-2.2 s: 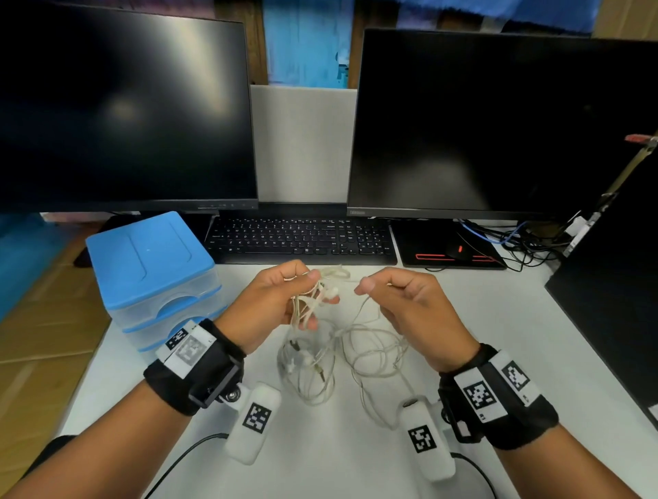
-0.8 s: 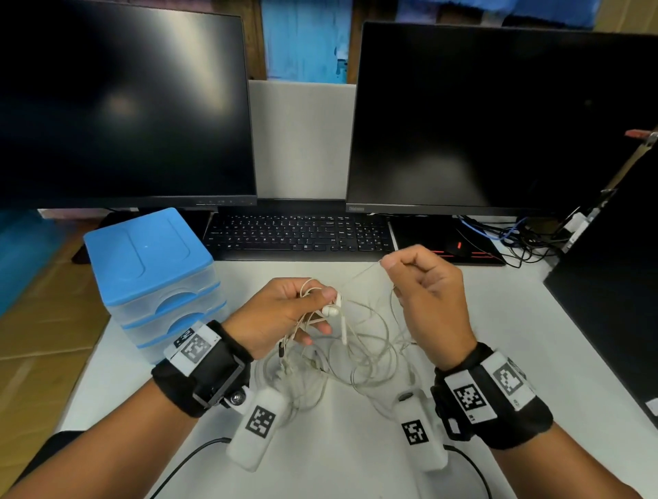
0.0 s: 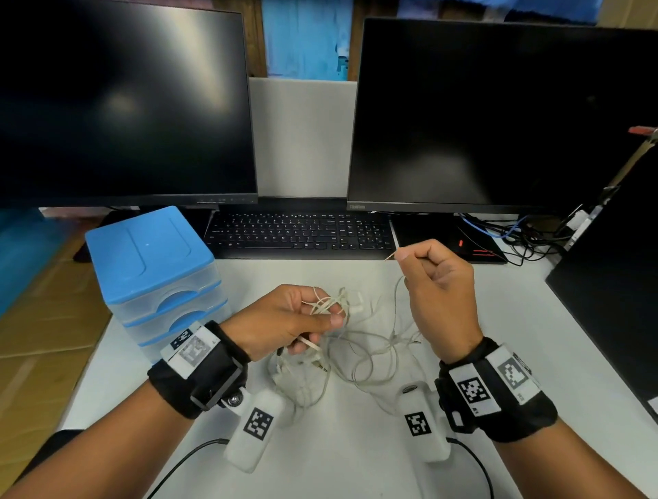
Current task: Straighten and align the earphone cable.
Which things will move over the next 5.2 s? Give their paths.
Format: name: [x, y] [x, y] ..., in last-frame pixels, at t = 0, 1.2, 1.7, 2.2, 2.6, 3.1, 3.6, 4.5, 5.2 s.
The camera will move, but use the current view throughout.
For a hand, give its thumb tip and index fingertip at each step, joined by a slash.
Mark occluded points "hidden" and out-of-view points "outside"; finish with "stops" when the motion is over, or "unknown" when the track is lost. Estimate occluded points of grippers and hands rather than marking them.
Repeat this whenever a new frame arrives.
white earphones with metal plug: [380, 314] [358, 320] [360, 325] [374, 304] [366, 318] [358, 318] [372, 308] [394, 299] [413, 343]
thin white earphones: [344, 365] [342, 369] [344, 370] [352, 364] [342, 364] [346, 363] [342, 364] [340, 361] [330, 357]
cream flat-cable earphones: [306, 350] [307, 356] [313, 361] [302, 343] [297, 351] [299, 358] [297, 364] [300, 350] [253, 284]
left hand: [344, 319]/[342, 319] [337, 297]/[340, 296] [350, 320]/[349, 299] [325, 283]/[332, 297] [332, 284]/[334, 289] [340, 296]/[344, 306] [322, 303]/[316, 304] [328, 323]/[325, 315] [271, 283]/[262, 274]
right hand: [403, 252]/[400, 266] [341, 308]/[349, 322] [347, 292]/[367, 312] [392, 254]/[386, 274] [359, 285]/[362, 296] [347, 296]/[344, 305] [374, 265]/[364, 276] [413, 238]/[398, 245] [446, 290]/[455, 280]

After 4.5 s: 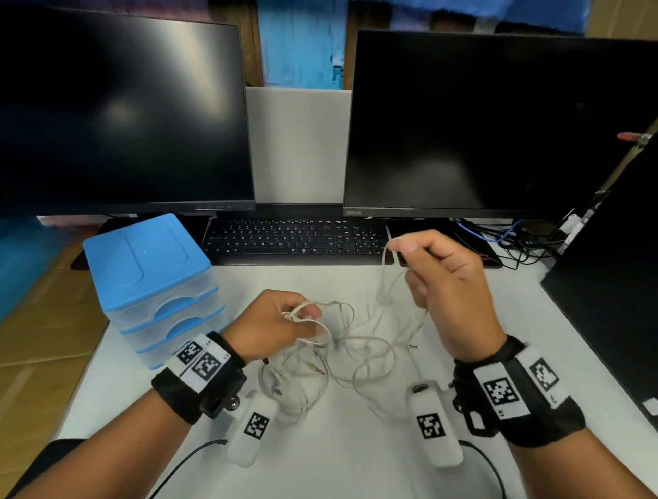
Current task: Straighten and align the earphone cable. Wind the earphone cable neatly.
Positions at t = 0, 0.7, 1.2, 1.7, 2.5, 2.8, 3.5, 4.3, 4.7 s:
white earphones with metal plug: [389, 303] [410, 347] [418, 308] [490, 210] [396, 230] [337, 248] [312, 268] [313, 301] [340, 300]
thin white earphones: [334, 365] [320, 365] stops
cream flat-cable earphones: [296, 355] [251, 290] [244, 287] [233, 283] stops
left hand: [324, 328]/[322, 320] [268, 289]/[259, 280] [335, 313]/[332, 283] [358, 252]/[362, 268] [315, 268]/[319, 292] [295, 251]/[299, 274] [274, 222]/[292, 243] [306, 251]/[332, 254] [339, 286]/[362, 303]
right hand: [406, 243]/[392, 251] [441, 294]/[450, 285] [373, 366]/[382, 377] [608, 124]/[602, 169] [463, 199]/[455, 208] [425, 272]/[423, 252] [352, 296]/[344, 296] [319, 338]/[329, 365] [362, 282]/[353, 292]

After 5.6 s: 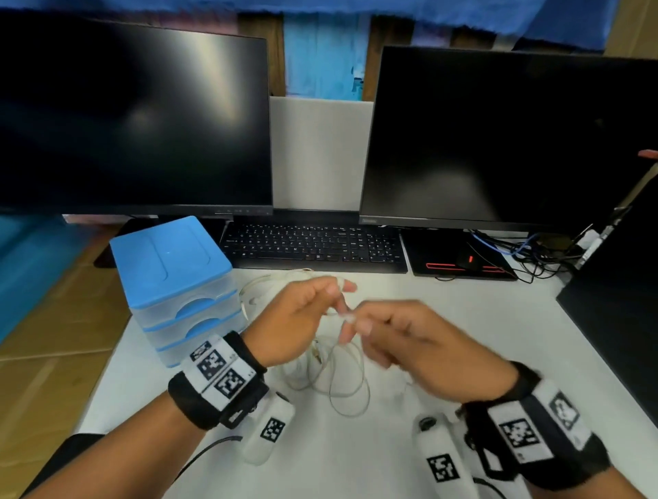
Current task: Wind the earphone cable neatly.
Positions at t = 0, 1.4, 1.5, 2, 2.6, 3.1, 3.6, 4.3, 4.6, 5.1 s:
white earphones with metal plug: hidden [341, 273] [338, 274] hidden hidden hidden [404, 298] [389, 303] hidden [404, 296]
left hand: [337, 281]/[352, 308] [291, 235]/[313, 229] [287, 233]/[309, 232] [358, 291]/[374, 335] [339, 272]/[337, 307] [339, 274]/[340, 306] [346, 280]/[337, 317] [348, 288]/[342, 320] stops
right hand: [359, 319]/[347, 343] [335, 331]/[325, 335] [328, 342]/[323, 353] [370, 304]/[363, 314] [349, 309]/[335, 305] [365, 299]/[365, 299] [365, 295]/[366, 297] [359, 320]/[355, 274] [356, 320]/[353, 266] [365, 310]/[355, 276]

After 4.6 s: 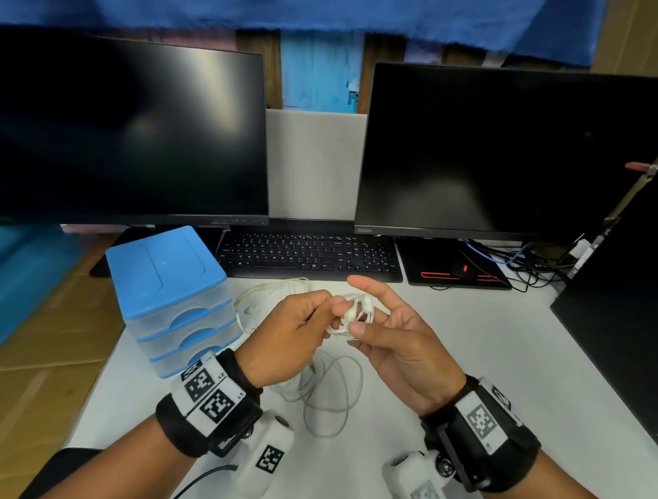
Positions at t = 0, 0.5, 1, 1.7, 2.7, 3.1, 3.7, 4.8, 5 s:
white earphones with metal plug: hidden [363, 316] [375, 319] [384, 319] [365, 313] stops
thin white earphones: [329, 393] [329, 393] [329, 393] [329, 393] [329, 393] [325, 379] [393, 220] [341, 364] [360, 370]
cream flat-cable earphones: [262, 296] [262, 296] [262, 296] [262, 296] [262, 296] [262, 296] [293, 332] [304, 353] [312, 351]
left hand: [343, 298]/[337, 330] [339, 299]/[337, 331] [343, 304]/[342, 336] [365, 307]/[369, 313] [307, 322]/[315, 326] [320, 346]/[321, 351] [307, 284]/[305, 291] [335, 306]/[338, 309] [334, 308]/[334, 313]
right hand: [346, 331]/[345, 277] [357, 321]/[347, 286] [357, 305]/[353, 306] [386, 314]/[389, 316] [345, 327]/[342, 334] [326, 342]/[325, 350] [503, 147]/[505, 163] [318, 310]/[331, 306] [336, 305]/[339, 320]

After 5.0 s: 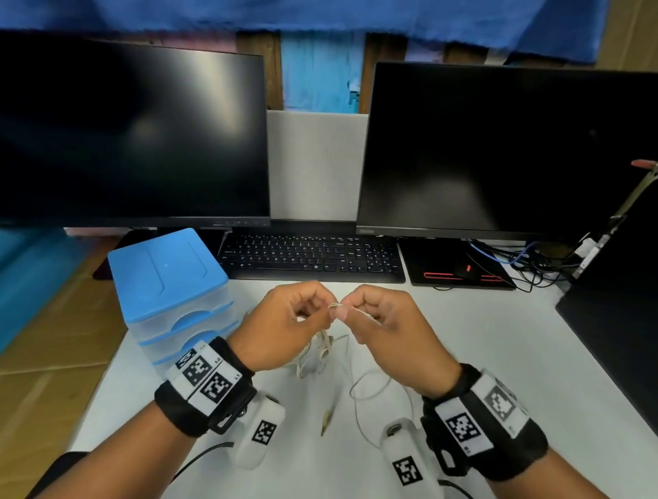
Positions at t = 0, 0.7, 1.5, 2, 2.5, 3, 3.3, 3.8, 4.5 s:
thin white earphones: [362, 376] [347, 346] [351, 368] [349, 357] [365, 402] [364, 405] [357, 408] [356, 402] [393, 262]
cream flat-cable earphones: [314, 355] [302, 366] [301, 361] [297, 372] [293, 346] [289, 314] [291, 318] [282, 367] [311, 397]
left hand: [336, 310]/[336, 315] [339, 305]/[338, 311] [328, 305]/[334, 313] [341, 311]/[344, 323] [303, 276]/[311, 286] [262, 241]/[269, 233] [243, 227]/[248, 212] [269, 304]/[280, 299] [320, 294]/[323, 307]
right hand: [338, 307]/[341, 322] [324, 328]/[334, 329] [345, 315]/[342, 322] [346, 313]/[340, 282] [367, 302]/[357, 318] [387, 337]/[388, 357] [386, 371]/[409, 379] [371, 300]/[360, 316] [481, 231]/[464, 247]

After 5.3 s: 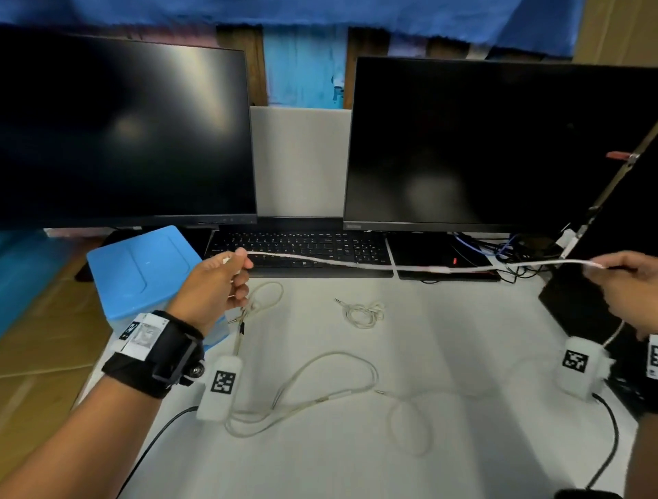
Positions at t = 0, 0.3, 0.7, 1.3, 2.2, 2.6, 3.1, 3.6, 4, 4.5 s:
thin white earphones: [422, 269] [488, 280] [412, 272] [335, 391] [387, 264] [334, 331] [346, 301] [306, 318] [332, 319] [315, 313]
left hand: [244, 249]/[251, 267] [265, 265]/[274, 278] [290, 281]/[290, 276] [345, 307]/[340, 337] [309, 276]/[316, 302] [330, 288]/[339, 317] [324, 281]/[326, 314] [311, 262]/[332, 282] [331, 307]/[349, 331] [322, 289]/[336, 312]
right hand: [598, 246]/[588, 268] [567, 267]/[567, 276] [433, 248]/[427, 288] [333, 298]/[333, 288] [441, 253]/[434, 266] [339, 307]/[339, 320] [340, 315]/[329, 301] [311, 347]/[320, 377] [353, 297]/[345, 318] [351, 291]/[341, 294]

